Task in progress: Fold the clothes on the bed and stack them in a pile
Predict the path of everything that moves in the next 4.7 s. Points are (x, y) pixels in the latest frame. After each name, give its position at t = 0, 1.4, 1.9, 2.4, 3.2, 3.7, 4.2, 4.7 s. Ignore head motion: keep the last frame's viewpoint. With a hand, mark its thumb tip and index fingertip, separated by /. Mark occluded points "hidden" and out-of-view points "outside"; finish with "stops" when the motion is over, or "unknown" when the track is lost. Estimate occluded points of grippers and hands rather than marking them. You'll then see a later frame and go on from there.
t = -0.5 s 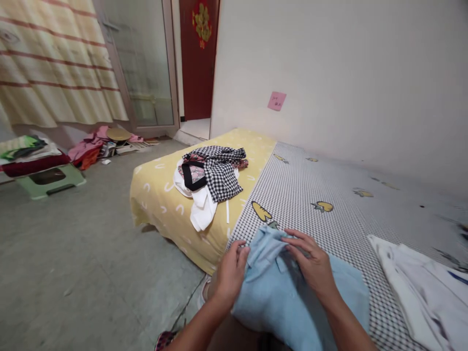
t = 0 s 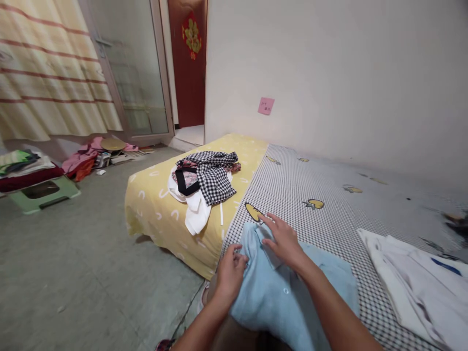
light blue collared shirt: (289, 291) (290, 289) (286, 289) (284, 281) (286, 284) (373, 271) outside (460, 291)
left hand: (243, 255)/(242, 248) (255, 254)/(254, 267) (250, 247)/(234, 246) (253, 247)/(246, 254) (247, 256)/(246, 251) (351, 233)/(325, 224) (443, 254)/(422, 241) (431, 279)/(406, 258)
right hand: (266, 239)/(260, 220) (266, 227)/(266, 212) (387, 330)/(376, 322) (346, 308)/(329, 299) (336, 306)/(323, 284) (466, 310)/(426, 266) unknown

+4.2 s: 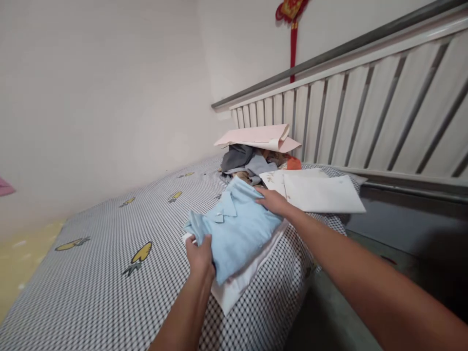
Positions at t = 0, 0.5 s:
left hand: (208, 236)/(197, 237) (224, 249)/(212, 245)

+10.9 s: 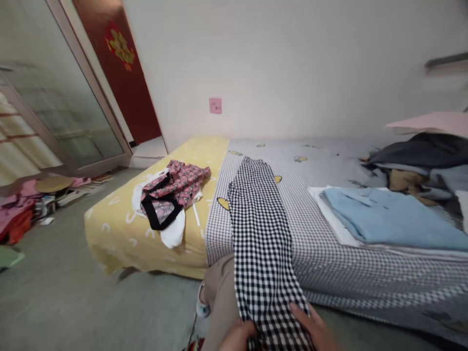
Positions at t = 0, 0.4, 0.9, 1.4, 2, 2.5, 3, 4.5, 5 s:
black and white checkered trousers: (261, 244) (262, 243) (262, 224) (262, 230) (261, 225) (263, 232) (261, 232) hidden (265, 234)
left hand: (256, 332)/(255, 317) (256, 329)/(252, 318) (249, 315)/(247, 309) (248, 292)/(266, 294) (255, 303)/(263, 296) (264, 305)/(263, 294) (260, 316)/(261, 307) unknown

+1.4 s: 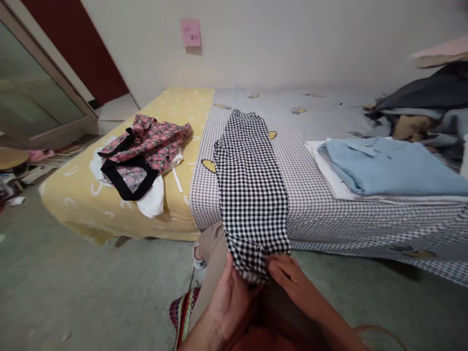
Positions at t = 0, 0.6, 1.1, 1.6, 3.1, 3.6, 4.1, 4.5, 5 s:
black and white checkered trousers: (252, 190) (251, 185) (253, 192) (250, 193) hidden (256, 194) (253, 166) (248, 170) (248, 175)
left hand: (236, 252)/(254, 250) (243, 261)/(252, 252) (253, 263)/(252, 251) (248, 272)/(250, 263) unknown
right hand: (267, 264)/(267, 278) (272, 260)/(263, 258) (253, 284)/(251, 262) (268, 277)/(252, 270) unknown

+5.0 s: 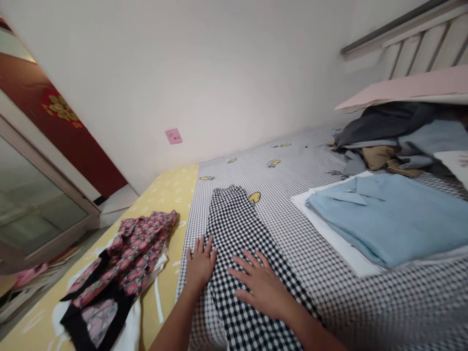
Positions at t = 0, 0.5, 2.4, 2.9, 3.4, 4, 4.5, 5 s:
black and white checkered trousers: (247, 261) (266, 311) (249, 271) (249, 263) (247, 266) (259, 326) (265, 342) (267, 334)
left hand: (216, 249)/(213, 237) (225, 307)/(220, 281) outside/(249, 344) unknown
right hand: (236, 292)/(227, 270) outside/(229, 335) (260, 251)/(260, 240) (277, 228)/(274, 222) (333, 319)/(327, 313) outside outside/(308, 320) (297, 332)/(295, 338)

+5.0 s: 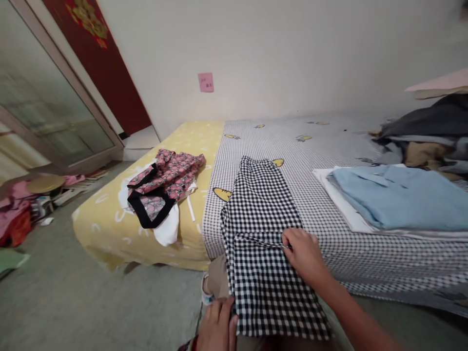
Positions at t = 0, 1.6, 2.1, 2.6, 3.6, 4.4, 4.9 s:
black and white checkered trousers: (265, 244) (259, 232) (259, 223) (258, 211) (259, 206) (269, 252) (266, 256)
left hand: (232, 317)/(235, 299) (226, 308)/(226, 311) (262, 249)/(272, 235) (268, 220)/(272, 208) (263, 226)/(269, 210) (238, 244)/(247, 244) unknown
right hand: (288, 245)/(286, 247) (281, 213)/(284, 198) (301, 289)/(300, 266) (324, 242)/(314, 237) (262, 167)/(262, 160) (311, 251)/(305, 246) (319, 250)/(310, 257)

